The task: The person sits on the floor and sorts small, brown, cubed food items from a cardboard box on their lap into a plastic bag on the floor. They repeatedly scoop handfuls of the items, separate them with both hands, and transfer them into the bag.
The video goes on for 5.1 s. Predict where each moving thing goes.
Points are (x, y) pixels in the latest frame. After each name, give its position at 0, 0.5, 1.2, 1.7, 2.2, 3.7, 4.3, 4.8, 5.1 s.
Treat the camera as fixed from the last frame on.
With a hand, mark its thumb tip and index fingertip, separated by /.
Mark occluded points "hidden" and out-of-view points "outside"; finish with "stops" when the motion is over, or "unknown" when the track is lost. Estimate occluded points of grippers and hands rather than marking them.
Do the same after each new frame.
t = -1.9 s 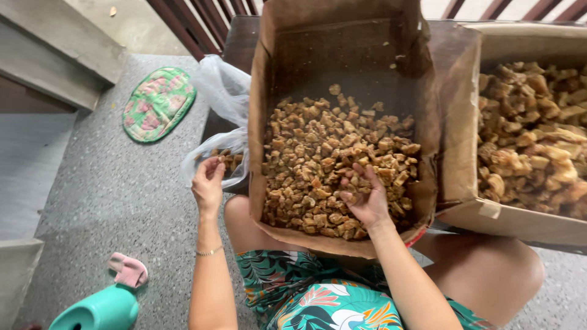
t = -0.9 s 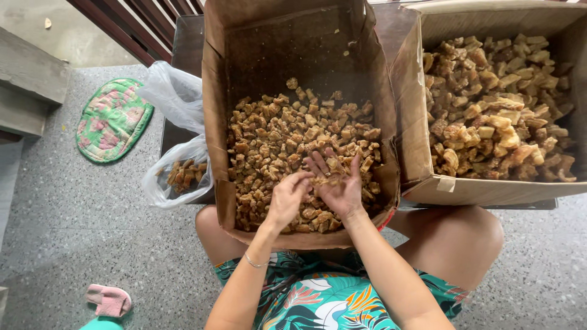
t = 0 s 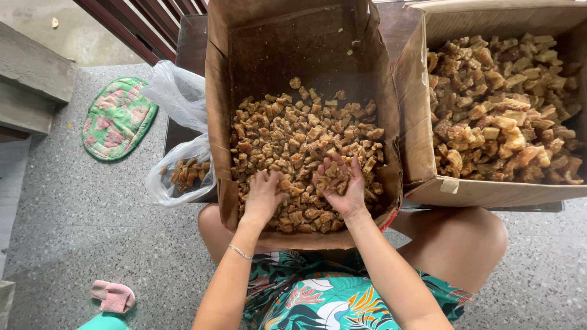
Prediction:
handful of brown food cubes: (335, 178) (327, 178) (333, 177) (337, 177) (330, 183) (330, 176) (332, 177) (346, 168) (342, 168)
left hand: (287, 196)/(280, 178) (304, 186)/(315, 163) (281, 163)/(287, 153) (273, 167)/(274, 162) (287, 139)/(290, 128) (313, 156)/(315, 147) (309, 168)/(313, 163) (312, 194)/(317, 189) (324, 226)/(331, 214)
right hand: (357, 157)/(337, 156) (342, 156)/(316, 157) (346, 157)/(323, 152) (350, 157)/(331, 151) (336, 163)/(325, 165) (344, 162)/(325, 152) (343, 162)/(325, 152) (361, 156)/(349, 144) (359, 157)/(347, 145)

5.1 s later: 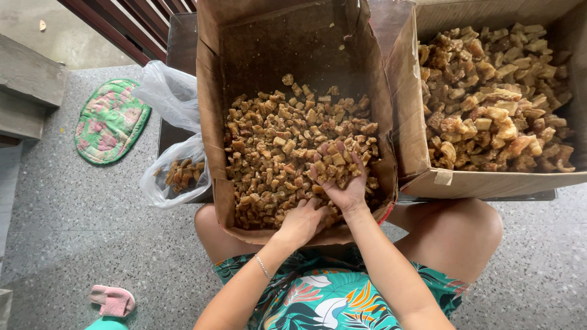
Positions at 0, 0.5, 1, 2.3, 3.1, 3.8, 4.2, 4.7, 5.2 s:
handful of brown food cubes: (337, 165) (334, 170) (333, 170) (541, 65) hidden hidden hidden hidden hidden
handful of brown food cubes: hidden hidden hidden hidden hidden (322, 174) (334, 178) (335, 170) (321, 179)
left hand: (320, 223)/(326, 211) (279, 183)/(284, 173) (319, 166)/(322, 158) (292, 185)/(293, 174) (375, 165)/(380, 141) (320, 189)/(318, 144) (315, 172)/(321, 156) (339, 199)/(342, 180) (316, 176)/(314, 161)
right hand: (353, 153)/(340, 142) (349, 154)/(337, 145) (343, 155)/(326, 146) outside/(571, 28) (393, 164)/(393, 157) (341, 145)/(323, 148) (357, 145)/(322, 143) (359, 147)/(329, 147) (320, 165)/(312, 165)

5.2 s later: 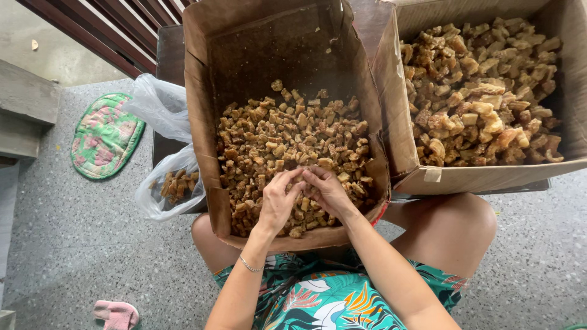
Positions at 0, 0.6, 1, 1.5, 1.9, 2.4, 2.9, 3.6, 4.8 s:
handful of brown food cubes: (309, 185) (310, 180) (312, 177) (319, 178) (313, 180) (334, 172) (329, 175) (319, 181) (320, 180)
left hand: (303, 182)/(301, 168) (300, 173)/(310, 175) (294, 168)/(304, 172) (286, 150)/(301, 149) (295, 171)/(292, 147) (306, 188)/(299, 159) (278, 190)/(271, 171) (305, 159)/(311, 152) (296, 160)/(300, 156)
right hand: (307, 171)/(300, 171) (316, 168)/(304, 168) (323, 162)/(310, 162) (330, 159)/(319, 161) (325, 161)/(308, 163) (348, 153)/(336, 149) (339, 152)/(325, 148) (328, 158)/(309, 159) (329, 159)/(307, 157)

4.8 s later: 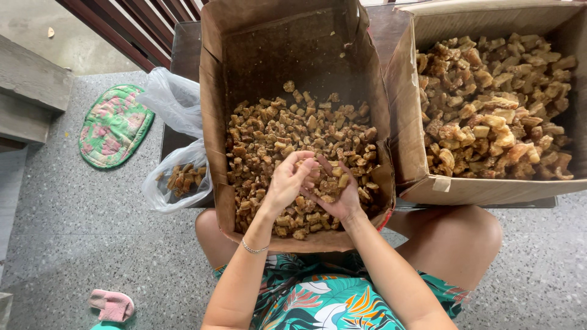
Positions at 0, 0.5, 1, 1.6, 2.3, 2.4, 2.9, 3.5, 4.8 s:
handful of brown food cubes: (330, 182) (326, 181) (353, 164) hidden hidden hidden hidden hidden hidden
left hand: (309, 161)/(313, 157) (301, 162)/(302, 151) (289, 183)/(290, 175) (289, 175)/(293, 169) (356, 221)/(359, 200) (342, 215)/(347, 197) (289, 193)/(281, 183) (302, 145)/(317, 156) (313, 182)/(314, 170)
right hand: (341, 161)/(319, 158) (340, 163)/(322, 162) (376, 138)/(351, 147) (500, 97)/(519, 79) (371, 155)/(372, 149) (370, 156)/(371, 151) (367, 151)/(367, 146) (335, 153)/(308, 154) (339, 158)/(313, 154)

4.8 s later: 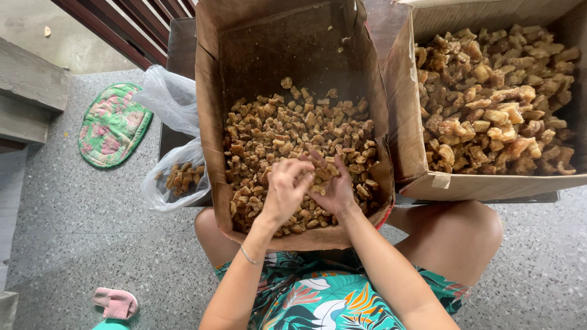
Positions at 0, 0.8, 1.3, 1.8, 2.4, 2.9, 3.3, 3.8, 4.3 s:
handful of brown food cubes: (322, 175) (321, 172) (327, 176) (324, 175) (323, 178) (316, 184) (314, 185) (313, 185) (324, 177)
left hand: (311, 180)/(312, 167) (299, 170)/(305, 160) (293, 167)/(299, 147) (268, 156)/(279, 151) (288, 152)/(299, 154) (292, 161)/(305, 155) (302, 166)/(302, 159) (303, 167)/(306, 165) (304, 168)/(308, 162)
right hand: (337, 155)/(311, 151) (338, 156)/(316, 151) (338, 159)/(329, 150) (336, 159)/(320, 149) (341, 155)/(315, 154) (322, 165)/(308, 164) (315, 170)/(306, 166) (315, 171)/(306, 168) (337, 159)/(316, 157)

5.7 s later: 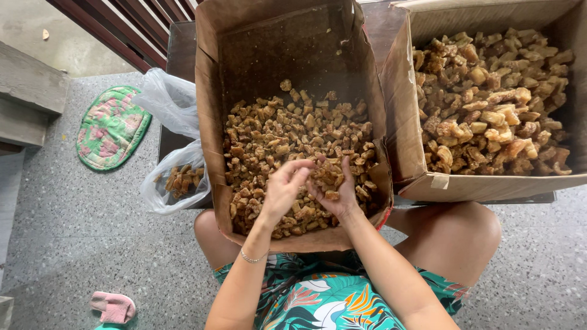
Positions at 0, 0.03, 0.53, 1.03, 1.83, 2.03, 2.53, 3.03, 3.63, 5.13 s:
handful of brown food cubes: (328, 178) (329, 177) (428, 113) hidden hidden hidden hidden hidden hidden hidden
left hand: (304, 172)/(308, 165) (298, 169)/(301, 162) (265, 176)/(262, 170) (262, 175)/(260, 171) (265, 123)/(252, 122) (290, 138)/(282, 138) (281, 86)/(272, 78) (313, 114)/(308, 111) (330, 86)/(325, 76) (293, 153)/(292, 153)
right hand: (349, 157)/(321, 158) (348, 156)/(322, 158) (457, 90)/(439, 102) (483, 22)/(483, 12) (323, 176)/(322, 172) (328, 164)/(326, 161) (332, 155)/(331, 152) (333, 153)/(333, 150) (348, 150)/(350, 148) (328, 164)/(327, 157)

